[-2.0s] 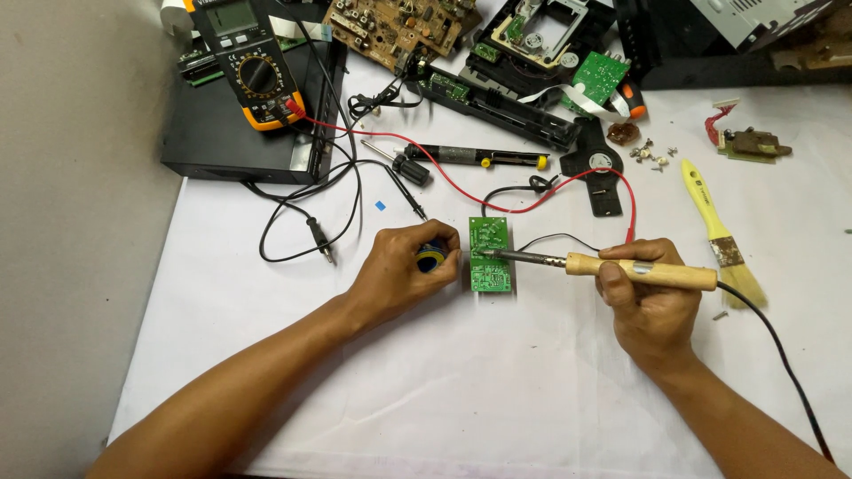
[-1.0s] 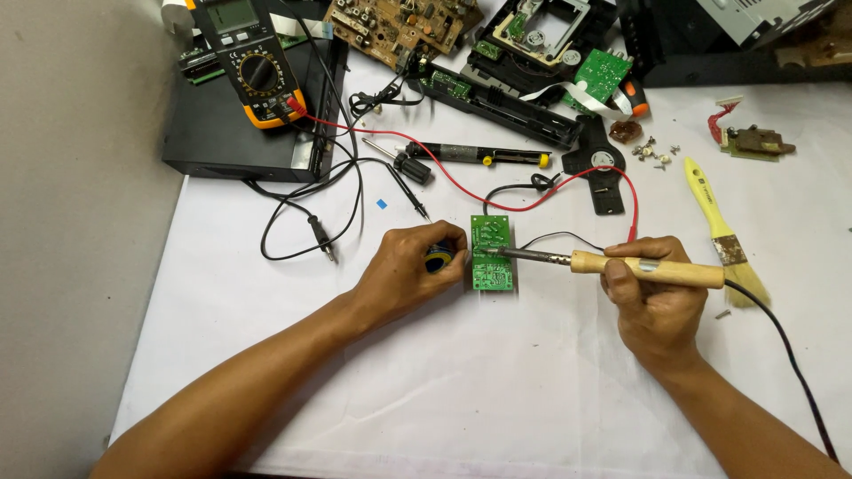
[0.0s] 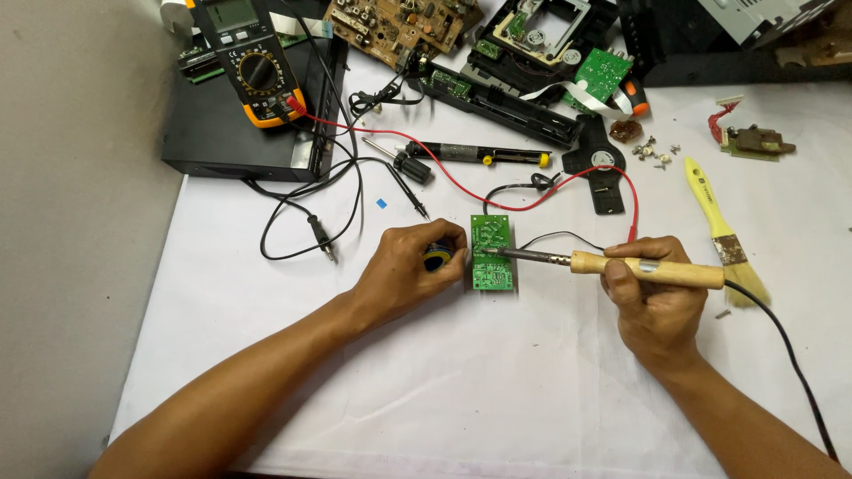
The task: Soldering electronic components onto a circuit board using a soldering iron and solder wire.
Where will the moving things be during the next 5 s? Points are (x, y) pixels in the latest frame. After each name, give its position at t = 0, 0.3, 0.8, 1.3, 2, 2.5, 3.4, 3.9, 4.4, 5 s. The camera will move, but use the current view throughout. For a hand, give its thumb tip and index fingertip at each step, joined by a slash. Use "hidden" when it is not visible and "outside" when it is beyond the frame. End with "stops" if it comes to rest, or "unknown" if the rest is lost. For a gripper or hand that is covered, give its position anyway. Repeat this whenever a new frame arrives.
wooden-handled soldering iron: (604, 265) (604, 265) (614, 261) (620, 258) (610, 261) (609, 261) (609, 261) (615, 257) (635, 248) (663, 259)
blue and yellow solder wire spool: (437, 255) (432, 253) (433, 253) (433, 253) (441, 252) (443, 252) (437, 248) (434, 246) (432, 243) (469, 304)
left hand: (460, 255)/(462, 249) (457, 252)/(458, 245) (458, 252)/(459, 246) (458, 253)/(459, 249) (466, 252)/(466, 248) (467, 253)/(469, 247) (464, 248)/(465, 243) (461, 243)/(461, 241) (461, 240)/(461, 237) (516, 302)/(509, 305)
right hand: (614, 262)/(620, 255) (614, 260)/(619, 256) (627, 253)/(630, 253) (635, 250)/(635, 251) (621, 252)/(625, 253) (620, 252)/(622, 254) (621, 253)/(623, 253) (630, 248)/(631, 251) (653, 249)/(648, 238) (581, 318)/(643, 305)

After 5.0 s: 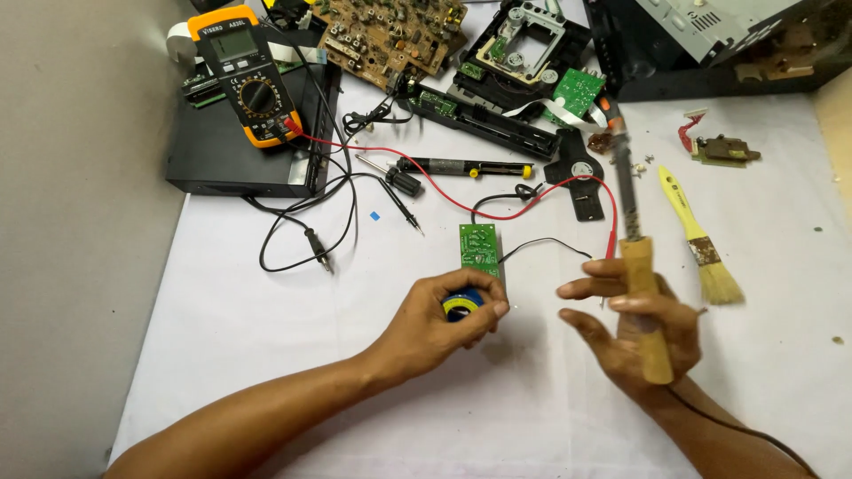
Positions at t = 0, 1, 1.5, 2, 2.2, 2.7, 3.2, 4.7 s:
wooden-handled soldering iron: (638, 261) (605, 282) (606, 265) (687, 222) (718, 205) (745, 184) (714, 184) (717, 187)
blue and yellow solder wire spool: (462, 307) (478, 339) (463, 331) (402, 260) (404, 257) (400, 250) (403, 253) (408, 259)
left hand: (505, 304)/(499, 308) (514, 336)/(508, 344) (495, 321)/(495, 329) (430, 243)/(431, 241) (430, 241)/(429, 243) (427, 237)/(425, 240) (430, 240)/(429, 242) (437, 247)/(435, 247)
right hand: (567, 318)/(621, 303) (549, 332)/(587, 325) (554, 322)/(595, 308) (707, 260)/(689, 224) (741, 220)/(742, 207) (791, 184)/(775, 184) (727, 183)/(737, 182) (742, 185)/(743, 184)

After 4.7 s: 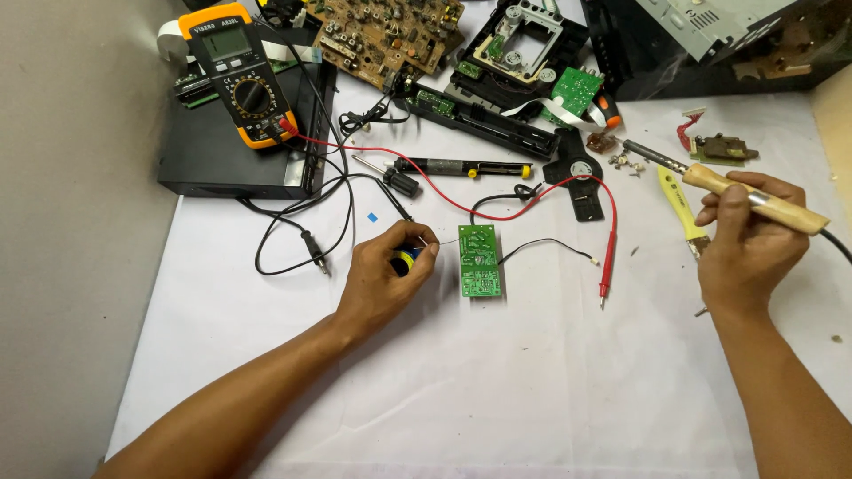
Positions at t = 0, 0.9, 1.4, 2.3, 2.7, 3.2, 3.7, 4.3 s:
wooden-handled soldering iron: (714, 184) (610, 257) (603, 261) (584, 271) stops
left hand: (433, 248)/(431, 248) (439, 264)/(441, 264) stops
right hand: (738, 182)/(739, 181) (633, 246)/(620, 251) (625, 254)/(612, 254) (603, 272)/(595, 262) stops

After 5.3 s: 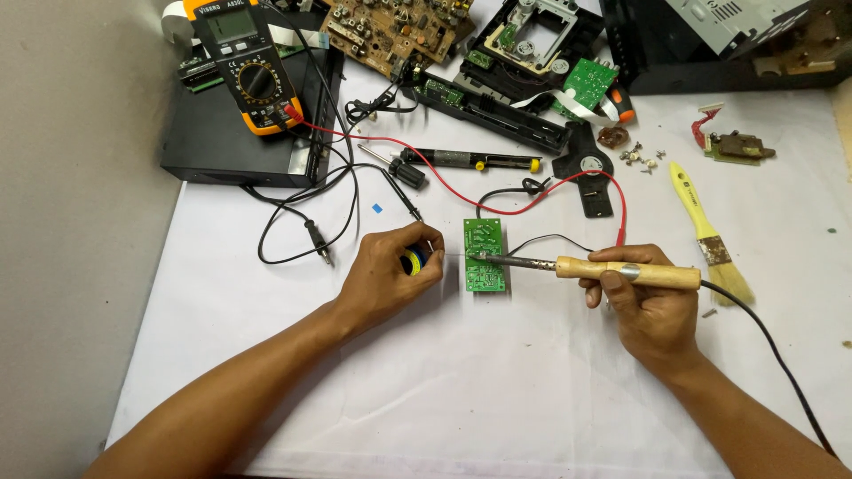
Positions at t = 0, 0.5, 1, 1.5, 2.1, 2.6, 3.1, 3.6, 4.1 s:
right hand: (607, 273)/(600, 261) (608, 271)/(598, 260) (608, 272)/(597, 261) (623, 265)/(613, 254) (616, 268)/(606, 258) stops

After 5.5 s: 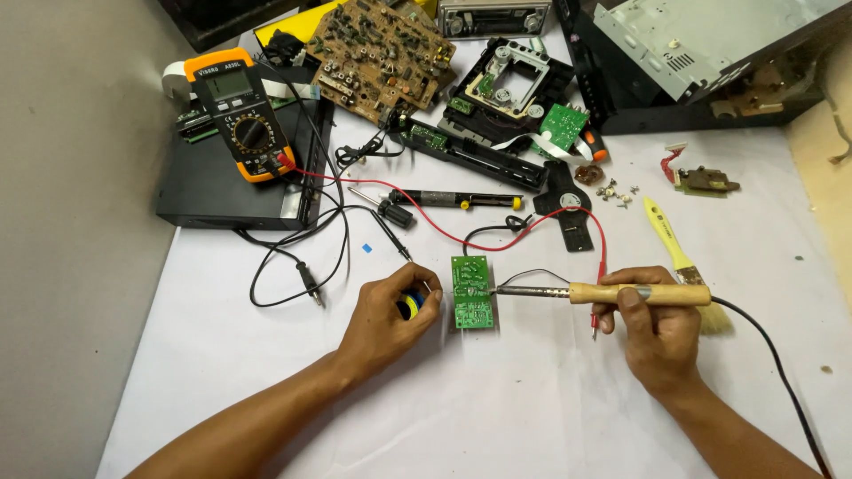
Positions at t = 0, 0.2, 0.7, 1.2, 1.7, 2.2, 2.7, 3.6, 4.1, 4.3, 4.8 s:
wooden-handled soldering iron: (600, 294) (602, 292) (604, 296) (587, 301) stops
right hand: (625, 288)/(609, 287) (629, 286)/(611, 285) (631, 288)/(615, 288) (611, 300)/(599, 293) (612, 301)/(599, 293) (606, 296)/(595, 292) stops

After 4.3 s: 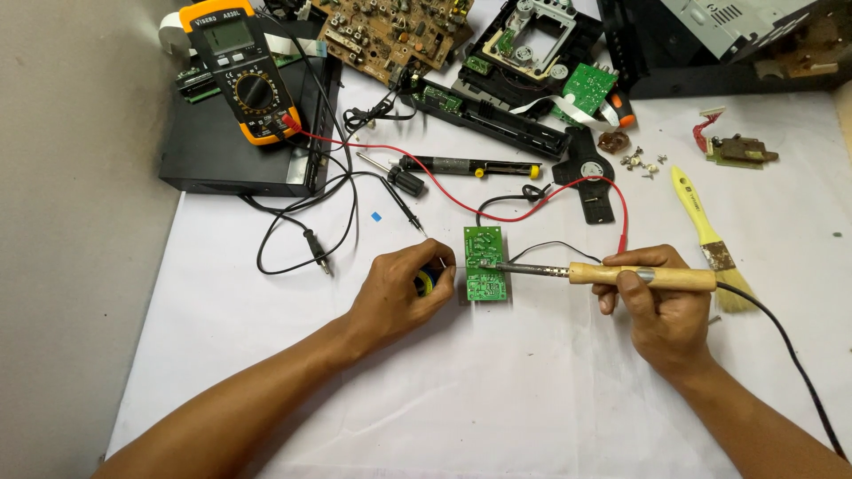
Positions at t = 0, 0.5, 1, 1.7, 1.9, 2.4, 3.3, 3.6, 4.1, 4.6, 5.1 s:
wooden-handled soldering iron: (602, 275) (602, 275) (616, 265) (615, 268) (613, 268) stops
right hand: (626, 269)/(614, 265) (625, 269)/(613, 265) (642, 259)/(629, 258) (640, 261)/(627, 260) (636, 263)/(623, 262) stops

